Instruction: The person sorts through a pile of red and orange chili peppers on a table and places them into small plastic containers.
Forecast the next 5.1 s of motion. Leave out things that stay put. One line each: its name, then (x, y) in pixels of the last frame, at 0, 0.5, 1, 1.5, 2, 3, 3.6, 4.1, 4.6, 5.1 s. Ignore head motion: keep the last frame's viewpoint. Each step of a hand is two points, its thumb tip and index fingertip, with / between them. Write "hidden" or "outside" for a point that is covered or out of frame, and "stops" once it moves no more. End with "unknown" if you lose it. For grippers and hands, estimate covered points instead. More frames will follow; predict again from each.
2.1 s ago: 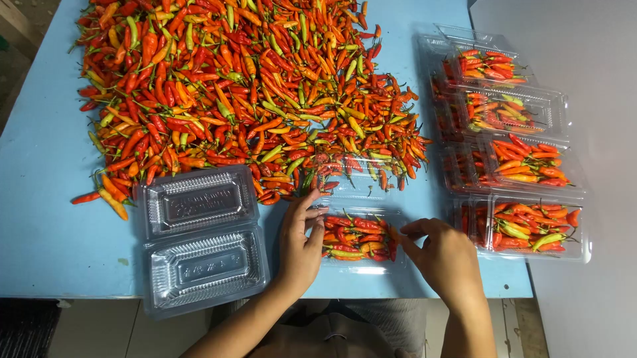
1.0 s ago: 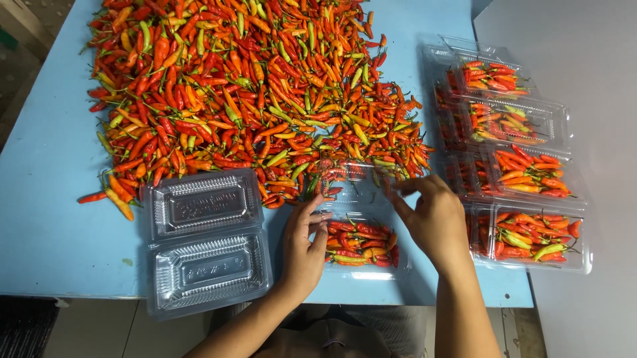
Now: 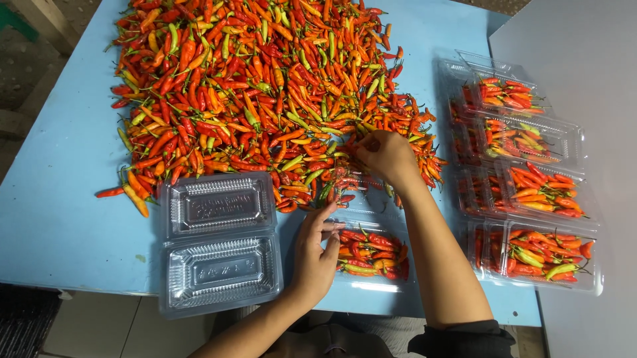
small red chili pepper: (360, 145) (400, 186) (353, 236) (349, 236) (353, 235) hidden hidden hidden hidden hidden
glossy red chili pepper: hidden hidden hidden hidden (359, 152) (386, 247) (393, 276) (394, 282) stops
right hand: (360, 151)/(361, 150) (400, 186)/(400, 177) (359, 243)/(353, 231) (358, 244)/(356, 236) (354, 159)/(361, 154) (398, 259)/(394, 247) (396, 275)/(394, 275) (399, 202)/(397, 199) (366, 154)/(360, 137) (349, 163)/(364, 150)

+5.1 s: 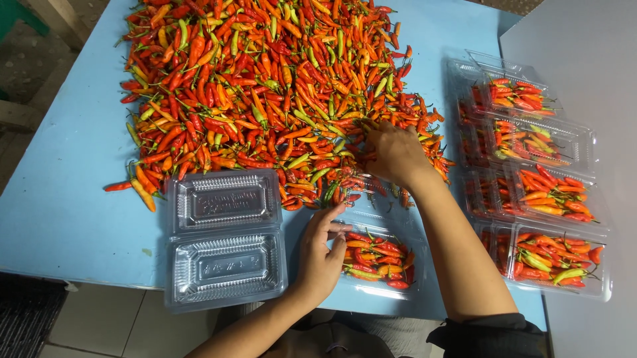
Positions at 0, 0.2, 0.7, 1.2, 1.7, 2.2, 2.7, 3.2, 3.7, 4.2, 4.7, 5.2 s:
slim orange chili pepper: hidden (371, 142) (418, 178) (405, 241) (396, 252) (389, 252) hidden hidden hidden hidden hidden hidden
red-orange chili pepper: hidden hidden hidden (370, 199) (370, 199) (370, 199) (373, 195) (397, 268) (395, 268) (391, 265) (395, 268) hidden
left hand: (337, 237)/(344, 208) (338, 236)/(344, 207) (339, 235)/(344, 208) (341, 238)/(345, 207) (340, 237)/(344, 207) (340, 237)/(344, 207) (341, 238)/(344, 207) (339, 233)/(346, 208) (339, 234)/(347, 208) (357, 250)/(347, 204) (349, 248)/(347, 204) (340, 233)/(333, 203)
right hand: (355, 163)/(370, 149) (365, 163)/(373, 157) (419, 180)/(418, 175) (408, 249)/(401, 232) (411, 257)/(407, 247) (405, 226)/(406, 218) (378, 207)/(384, 199) (408, 269)/(406, 266) (400, 274)/(403, 269) (389, 267)/(385, 260) (431, 249)/(428, 242) (426, 260)/(431, 236)

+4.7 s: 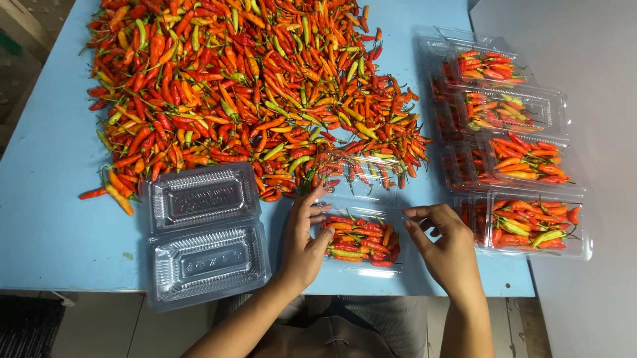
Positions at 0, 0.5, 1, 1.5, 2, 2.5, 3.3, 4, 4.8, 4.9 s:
clear plastic clamshell container full of chilies: (359, 223) (360, 227) (363, 225) (369, 229) (373, 222) (367, 224) (361, 220) stops
red chili pepper with green stem: hidden hidden hidden hidden hidden hidden (324, 144) (333, 130) (378, 250) (375, 249)
left hand: (328, 231)/(322, 187) (319, 217)/(310, 188) (319, 225)/(314, 202) (322, 230)/(324, 209) (342, 246)/(329, 205) (329, 242)/(323, 211) (322, 241)/(314, 207) stops
right hand: (409, 224)/(406, 217) (406, 236)/(410, 212) (408, 254)/(413, 229) (419, 263)/(424, 228) (420, 258)/(428, 223) (416, 246)/(423, 220) (324, 150)/(323, 146) (345, 126)/(346, 124) (395, 252)/(396, 248) (390, 253)/(389, 248)

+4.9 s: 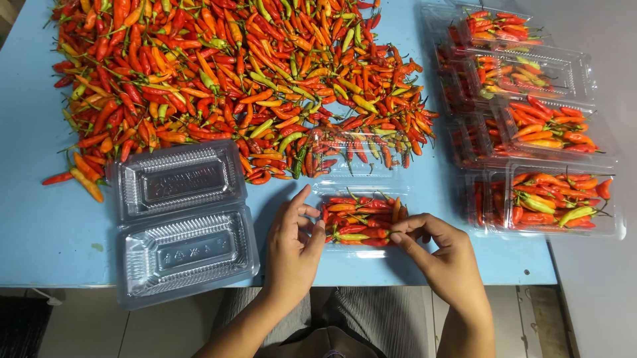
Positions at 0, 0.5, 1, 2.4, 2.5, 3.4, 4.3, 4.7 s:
clear plastic clamshell container full of chilies: (361, 202) (361, 202) (361, 202) (361, 202) (361, 202) (375, 208) (553, 41) (520, 55)
red chili pepper with green stem: (377, 234) (372, 233) (348, 237) (350, 234) (350, 235) hidden hidden hidden
left hand: (318, 226)/(308, 188) (316, 226)/(307, 188) (320, 241)/(308, 188) (351, 242)/(309, 186) (351, 243)/(308, 184) (327, 225)/(325, 192) (520, 43)/(519, 4) (494, 50)/(482, 31)
right hand: (395, 237)/(393, 231) (392, 237)/(390, 236) (364, 249)/(363, 244) (374, 249)/(370, 234) (376, 246)/(372, 232) (446, 222)/(438, 199) outside (612, 81)/(614, 66)

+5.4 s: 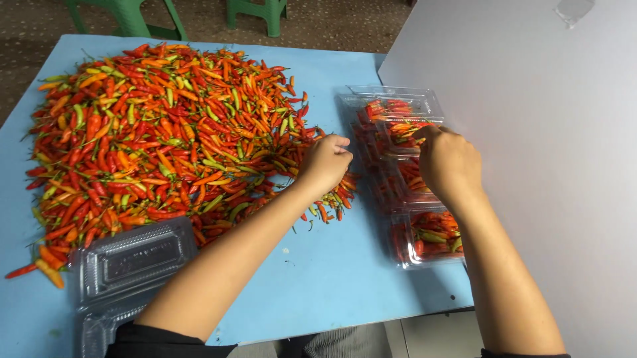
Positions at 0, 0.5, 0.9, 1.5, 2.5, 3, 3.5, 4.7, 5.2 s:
clear plastic clamshell container: (137, 288) (137, 288) (130, 293) (130, 295) (272, 265) (290, 271) (290, 271) (283, 264) (283, 264)
orange-red chili pepper with green stem: hidden hidden hidden hidden hidden hidden hidden (285, 284) (274, 310)
left hand: (346, 154)/(345, 143) (226, 219)/(221, 197) (131, 279)/(130, 265) (74, 290)/(24, 269) (209, 297)/(201, 266) (273, 307)/(240, 268) (256, 289)/(243, 257) (248, 276)/(249, 261) (247, 276)/(248, 261)
right hand: (430, 147)/(419, 143) (277, 207)/(275, 201) (197, 269)/(198, 258) (179, 280)/(182, 256) (317, 251)/(324, 238) (327, 262)/(327, 251) (336, 222)/(335, 217) (287, 292)/(284, 287) (271, 311)/(269, 309)

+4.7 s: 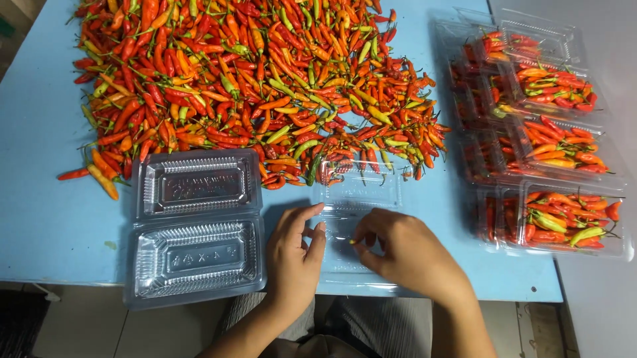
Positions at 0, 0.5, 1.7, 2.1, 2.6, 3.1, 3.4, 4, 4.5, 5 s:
orange-red chili pepper with green stem: (358, 241) (344, 267) stops
small orange chili pepper: hidden hidden hidden (430, 140) (350, 243) (341, 257) stops
orange chili pepper with green stem: hidden hidden hidden hidden hidden hidden hidden hidden (426, 163) (398, 206)
right hand: (362, 251)/(357, 244) (343, 268)/(340, 265) (449, 155)/(444, 148) (430, 143)/(437, 142) (358, 252)/(351, 241) (359, 255)/(349, 246) (356, 252)/(343, 248) (443, 170)/(439, 165) (432, 170)/(438, 173) (406, 217)/(404, 212)

